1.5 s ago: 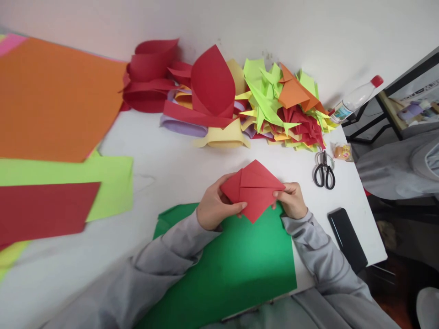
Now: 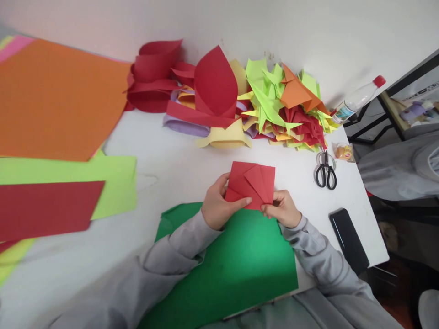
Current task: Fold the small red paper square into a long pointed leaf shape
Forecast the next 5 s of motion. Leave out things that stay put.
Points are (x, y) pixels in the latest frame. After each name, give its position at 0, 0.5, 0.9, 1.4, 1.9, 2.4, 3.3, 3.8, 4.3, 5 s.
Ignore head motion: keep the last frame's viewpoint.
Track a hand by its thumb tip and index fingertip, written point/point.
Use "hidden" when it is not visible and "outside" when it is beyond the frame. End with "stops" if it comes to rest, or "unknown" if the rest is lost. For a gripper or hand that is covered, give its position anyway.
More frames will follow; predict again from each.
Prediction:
small folded red paper square: (251, 186) (253, 189) (253, 190) (260, 192) (264, 192) (264, 191) (256, 187) (256, 179) (257, 205) (256, 214)
left hand: (253, 199)/(241, 176) (256, 202)/(245, 177) (256, 203)/(247, 181) (257, 207)/(248, 182) (256, 204)/(249, 177) (252, 202)/(247, 174) (252, 197)/(241, 177) (250, 193)/(246, 184) (248, 196)/(253, 191) (251, 201)/(254, 202)
right hand: (260, 208)/(264, 213) (259, 207)/(264, 209) (256, 207)/(261, 210) (261, 208)/(267, 208) (268, 207)/(270, 203) (267, 205)/(270, 203) (273, 196)/(277, 202) (281, 182)/(279, 190) (269, 196)/(268, 184) (260, 202)/(265, 205)

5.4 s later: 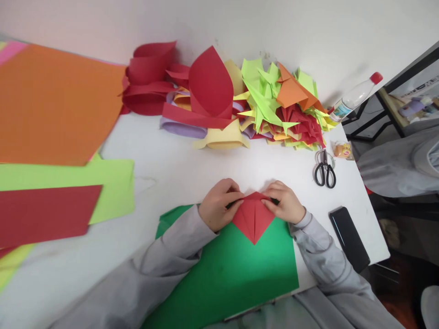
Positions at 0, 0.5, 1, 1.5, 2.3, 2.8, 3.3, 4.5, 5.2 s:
small folded red paper square: (254, 216) (254, 218) (255, 213) (256, 214) (261, 212) (261, 213) (262, 213) (247, 206) (253, 220)
left hand: (242, 198)/(247, 200) (242, 200)/(243, 206) (263, 227)/(259, 212) (263, 227)/(260, 212) (263, 227)/(260, 208) (262, 227)/(262, 209) (263, 227)/(261, 213) (262, 224)/(257, 207) (253, 206)/(246, 198)
right hand: (262, 199)/(258, 200) (262, 203)/(260, 206) (261, 208)/(257, 204) (260, 211)/(256, 209) (274, 199)/(267, 188) (271, 200)/(270, 179) (273, 195)/(269, 178) (260, 210)/(255, 206) (257, 212)/(258, 202)

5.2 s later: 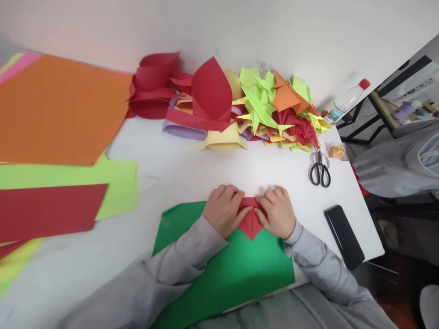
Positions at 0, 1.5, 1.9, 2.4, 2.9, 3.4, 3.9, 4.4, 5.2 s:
small folded red paper square: (250, 218) (246, 235) (248, 233) (251, 225) (250, 229) (250, 234) (247, 237) (246, 237) (247, 233)
left hand: (251, 204)/(244, 197) (251, 213)/(246, 225) (253, 212)/(235, 222) (246, 197)/(239, 215) (250, 206)/(238, 219) (251, 212)/(236, 224) (251, 214)/(246, 223) (251, 215)/(236, 223) (254, 215)/(247, 222)
right hand: (255, 210)/(255, 201) (253, 217)/(256, 224) (254, 215)/(260, 223) (259, 210)/(266, 218) (256, 214)/(263, 220) (254, 217)/(261, 224) (251, 219)/(257, 225) (251, 220)/(257, 227) (255, 217)/(265, 223)

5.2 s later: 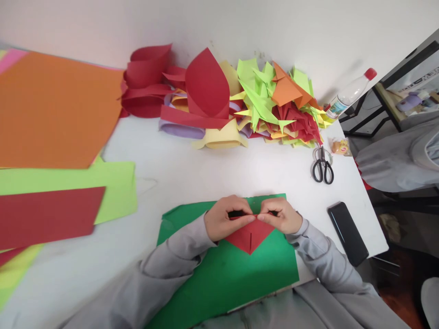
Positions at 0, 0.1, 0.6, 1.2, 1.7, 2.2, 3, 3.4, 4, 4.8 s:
left hand: (256, 215)/(249, 222) (257, 216)/(248, 226) (252, 213)/(247, 222) (251, 214)/(246, 221) (252, 213)/(244, 222) (251, 213)/(245, 221) (253, 216)/(250, 225) (251, 213)/(247, 221) (254, 215)/(248, 224) (249, 209)/(232, 217)
right hand: (257, 217)/(268, 223) (258, 215)/(268, 222) (260, 209)/(277, 216) (264, 206)/(273, 217) (266, 206)/(271, 217) (266, 205)/(273, 216) (255, 218)/(259, 226) (257, 214)/(261, 221) (255, 217)/(270, 223) (265, 210)/(285, 212)

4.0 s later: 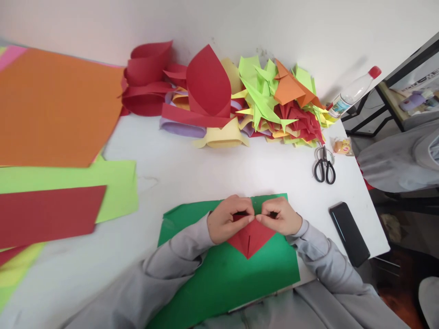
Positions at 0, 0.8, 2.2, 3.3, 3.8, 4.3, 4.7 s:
small folded red paper square: (250, 236) (256, 229) (252, 228) (260, 200) (251, 207) stops
left hand: (255, 215)/(250, 223) (251, 209)/(233, 217) (251, 204)/(233, 214) (248, 201)/(250, 189) (244, 193)/(243, 205) (247, 193)/(245, 204) (247, 194)/(249, 194)
right hand: (256, 217)/(271, 223) (267, 210)/(286, 212) (263, 208)/(279, 212) (270, 195)/(269, 195) (264, 203)/(265, 196) (266, 204)/(264, 203) (266, 202)/(266, 199)

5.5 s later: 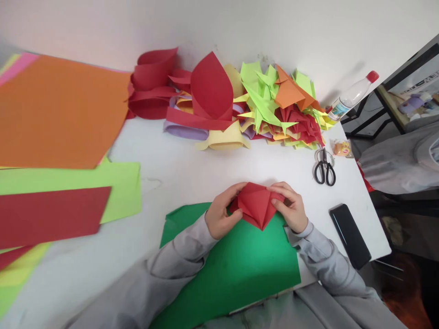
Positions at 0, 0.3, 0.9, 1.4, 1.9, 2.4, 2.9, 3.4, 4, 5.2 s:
small folded red paper square: (257, 205) (259, 203) (261, 199) (245, 200) (251, 217) (249, 223) (252, 213) (255, 211) (256, 200) (254, 207)
left hand: (245, 210)/(250, 186) (241, 208)/(250, 186) (242, 197)/(245, 190) (228, 180)/(237, 183) (245, 208)/(251, 193) (247, 208)/(253, 194) (246, 202)/(250, 187) (252, 233)/(255, 212) (246, 211)/(253, 206) (239, 206)/(251, 199)
right hand: (272, 199)/(265, 189) (276, 195)/(270, 186) (277, 199)/(273, 194) (253, 228)/(249, 226) (268, 203)/(269, 186) (261, 214)/(262, 193) (262, 203)/(266, 190) (263, 200)/(261, 194) (265, 216)/(260, 203) (261, 228)/(259, 214)

